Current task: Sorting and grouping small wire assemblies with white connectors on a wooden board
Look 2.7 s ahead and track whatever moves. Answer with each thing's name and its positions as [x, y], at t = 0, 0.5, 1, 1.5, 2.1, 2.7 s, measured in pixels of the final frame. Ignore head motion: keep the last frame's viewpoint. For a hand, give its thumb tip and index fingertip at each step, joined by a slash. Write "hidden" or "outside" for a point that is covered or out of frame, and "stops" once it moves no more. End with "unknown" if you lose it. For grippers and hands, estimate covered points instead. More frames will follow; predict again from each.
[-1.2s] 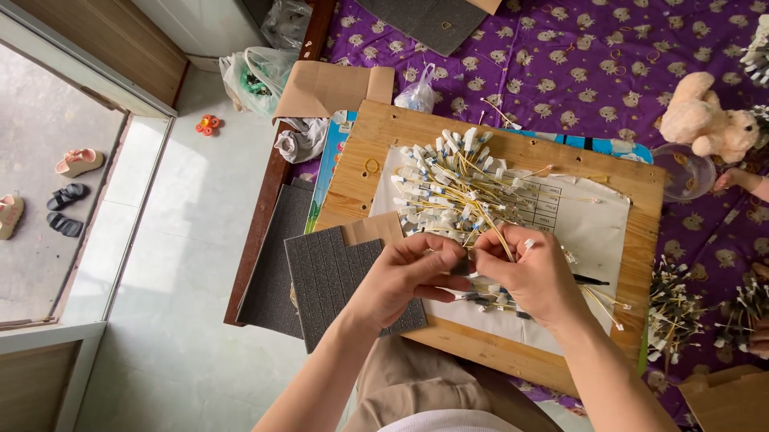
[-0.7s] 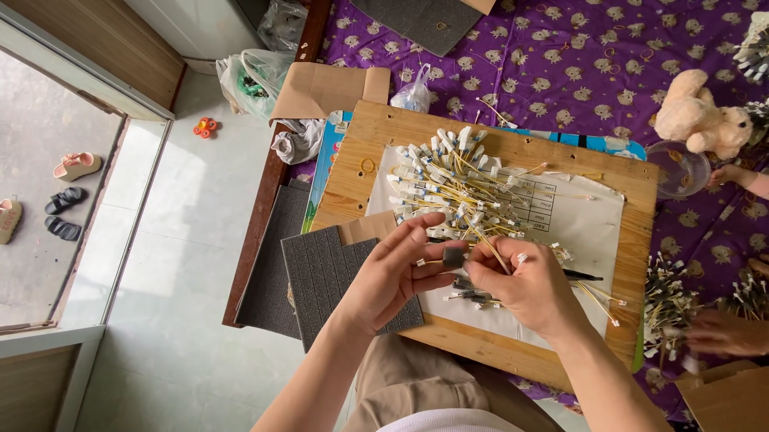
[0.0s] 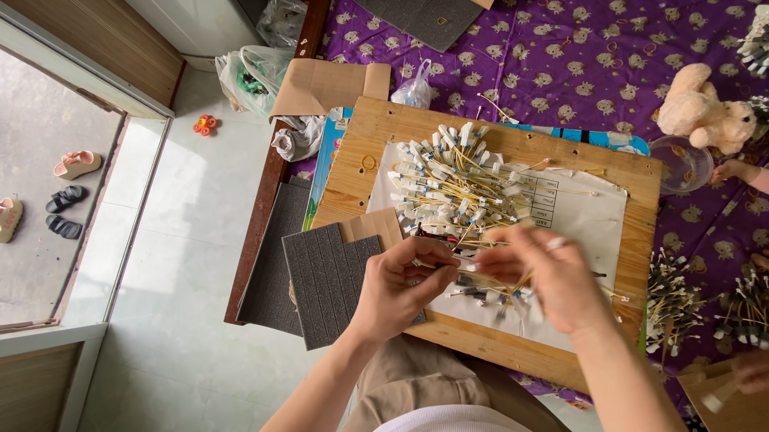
small bunch of yellow wires with white connectors: [529, 266] [527, 269] [473, 243] stops
small dark foam strip: hidden hidden hidden hidden [339, 237] [434, 248]
left hand: [456, 275]/[451, 256] [475, 266]/[473, 243] [410, 228]/[413, 229] [339, 241]/[342, 224] [350, 245]/[331, 240] [434, 252]/[427, 262]
right hand: [518, 231]/[495, 236] [513, 253]/[492, 273] [447, 234]/[451, 241] [448, 252]/[453, 245] stops

